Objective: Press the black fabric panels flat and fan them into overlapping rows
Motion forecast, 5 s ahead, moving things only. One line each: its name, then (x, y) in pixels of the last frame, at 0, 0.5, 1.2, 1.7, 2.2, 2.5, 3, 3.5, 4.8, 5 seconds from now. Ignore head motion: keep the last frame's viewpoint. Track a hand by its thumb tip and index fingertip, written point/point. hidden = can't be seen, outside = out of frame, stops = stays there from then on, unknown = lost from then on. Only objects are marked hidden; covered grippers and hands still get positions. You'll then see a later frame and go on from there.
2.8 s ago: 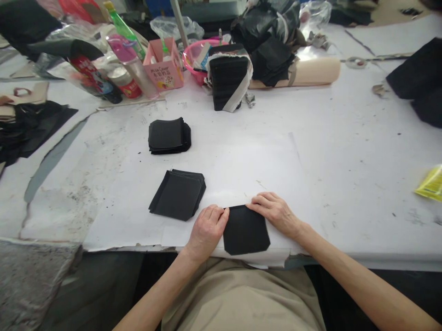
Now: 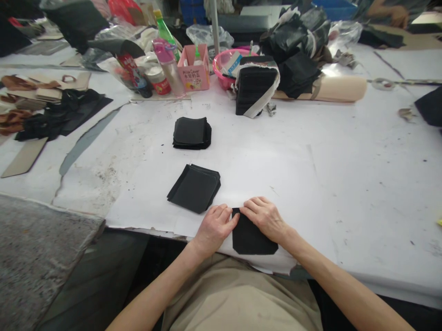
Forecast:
black fabric panel with clipped corners: (253, 233) (253, 233) (253, 233) (253, 231) (251, 239) (245, 245) (250, 257) (249, 261) (250, 266) (251, 266)
left hand: (233, 220)/(239, 216) (234, 221)/(239, 216) (234, 221)/(238, 216) (234, 220)/(239, 215) (239, 219)/(232, 205) (241, 220)/(240, 225) (240, 223)/(238, 231) (240, 225)/(238, 233) (243, 228)/(240, 235) (245, 228)/(241, 238)
right hand: (244, 212)/(242, 214) (243, 209)/(244, 213) (241, 211)/(238, 209) (242, 209)/(239, 207) (247, 213)/(241, 210) (249, 221)/(241, 220) (254, 225)/(250, 225) (249, 230)/(242, 227) (250, 226)/(247, 229) (250, 225)/(250, 231)

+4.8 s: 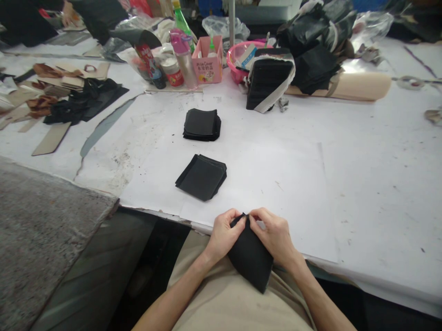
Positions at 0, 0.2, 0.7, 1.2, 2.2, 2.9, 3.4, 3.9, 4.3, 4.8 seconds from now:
black fabric panel with clipped corners: (251, 253) (251, 254) (249, 249) (251, 241) (255, 234) stops
left hand: (246, 217)/(243, 225) (248, 218)/(243, 227) (244, 213)/(241, 222) (241, 212)/(241, 207) (239, 210)/(243, 209) (238, 212)/(245, 209) (237, 214)/(244, 209) (240, 216)/(247, 209) (240, 218)/(249, 210) (243, 218)/(251, 210)
right hand: (253, 217)/(250, 219) (253, 215)/(253, 221) (261, 209)/(256, 212) (254, 213)/(251, 214) (255, 211)/(248, 209) (254, 214)/(246, 209) (255, 216)/(246, 209) (255, 218)/(246, 210) (285, 218)/(278, 210) (283, 223)/(273, 216)

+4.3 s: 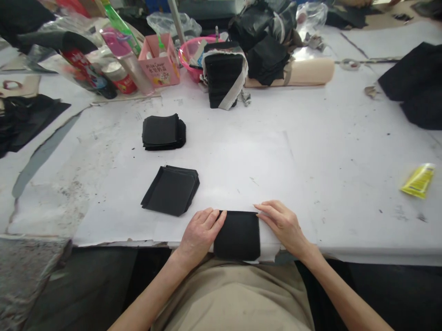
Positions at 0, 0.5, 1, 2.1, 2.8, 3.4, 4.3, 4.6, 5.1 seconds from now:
black fabric panel with clipped corners: (238, 234) (237, 235) (237, 235) (237, 238) (192, 207) (185, 199) hidden hidden hidden
stack of black fabric panels: (171, 190) (171, 190) (171, 190) (171, 190) (171, 190) (178, 194) (176, 193) (185, 194) (180, 195)
left hand: (219, 224)/(227, 214) (222, 224)/(229, 213) (222, 224)/(231, 214) (223, 224)/(230, 216) (176, 199)/(182, 200) (161, 189)/(152, 182) (177, 198)/(169, 187) (177, 201)/(168, 193) (183, 204)/(177, 188)
right hand: (261, 214)/(254, 207) (261, 218)/(251, 214) (266, 221)/(252, 215) (249, 215)/(251, 211) (206, 190)/(207, 186) (174, 186)/(183, 175) (185, 188)/(178, 179) (193, 191)/(193, 174) (180, 203)/(185, 186)

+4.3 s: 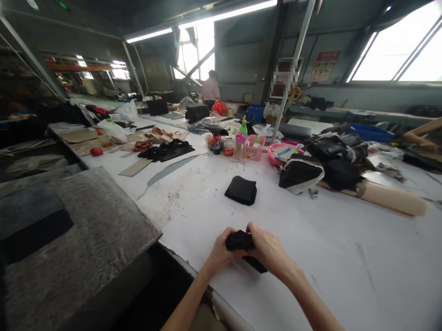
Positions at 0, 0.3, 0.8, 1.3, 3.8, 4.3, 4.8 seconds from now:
stack of black fabric panels: (246, 248) (252, 254) (248, 252) (245, 214) hidden hidden hidden
left hand: (247, 255)/(239, 238) (243, 256)/(235, 243) (247, 262)/(245, 243) (242, 206)/(238, 201) outside unknown
right hand: (251, 248)/(249, 236) (260, 256)/(261, 239) (246, 261)/(252, 246) (250, 211)/(251, 209) unknown

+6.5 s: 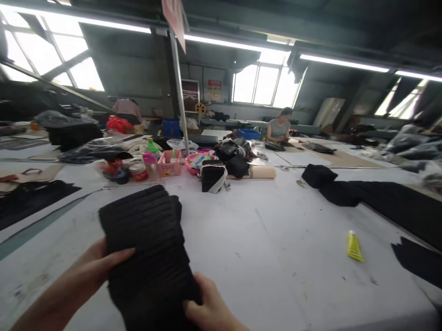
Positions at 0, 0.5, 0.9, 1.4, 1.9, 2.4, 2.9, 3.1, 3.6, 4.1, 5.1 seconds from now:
fanned row of overlapping black panels: (150, 262) (250, 237) (246, 238) (245, 231) stops
black fabric panel with clipped corners: hidden hidden hidden (255, 259) (258, 255) (228, 288) (216, 314) (217, 314) (218, 315) stops
left hand: (137, 245)/(139, 234) (247, 208)/(243, 205) (238, 213)/(229, 203) (225, 229)/(223, 228) (240, 276)/(246, 265) (204, 279)/(207, 281) (199, 297)/(199, 301) (200, 296)/(197, 298) (202, 285)/(205, 287) (202, 294)/(206, 291) (202, 296)/(208, 291)
right hand: (180, 307)/(177, 287) (263, 248)/(263, 238) (261, 244)/(260, 234) (255, 281)/(250, 270) (272, 261)/(271, 265) (239, 309)/(232, 315) (223, 293)/(220, 294) (219, 283)/(218, 279) (218, 280)/(216, 280) (223, 283)/(216, 286) (223, 285)/(213, 287)

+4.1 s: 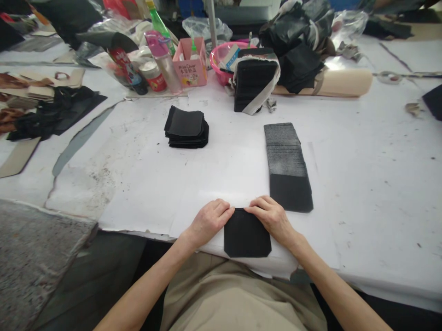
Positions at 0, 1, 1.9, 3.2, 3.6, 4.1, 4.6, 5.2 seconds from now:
black fabric panel with clipped corners: (247, 233) (248, 233) (250, 234) (251, 233) (250, 234) (251, 233) (249, 234) (182, 184)
left hand: (230, 214)/(235, 212) (230, 216)/(237, 213) (229, 219)/(239, 210) (227, 221)/(238, 210) (225, 222)/(235, 213) (218, 218)/(228, 215) (235, 211)/(239, 212) (164, 186)/(163, 186)
right hand: (253, 211)/(245, 211) (252, 212)/(242, 211) (255, 214)/(247, 210) (274, 215)/(262, 209) (265, 216)/(253, 209) (272, 217)/(259, 209) (259, 213)/(244, 207) (291, 210)/(283, 205)

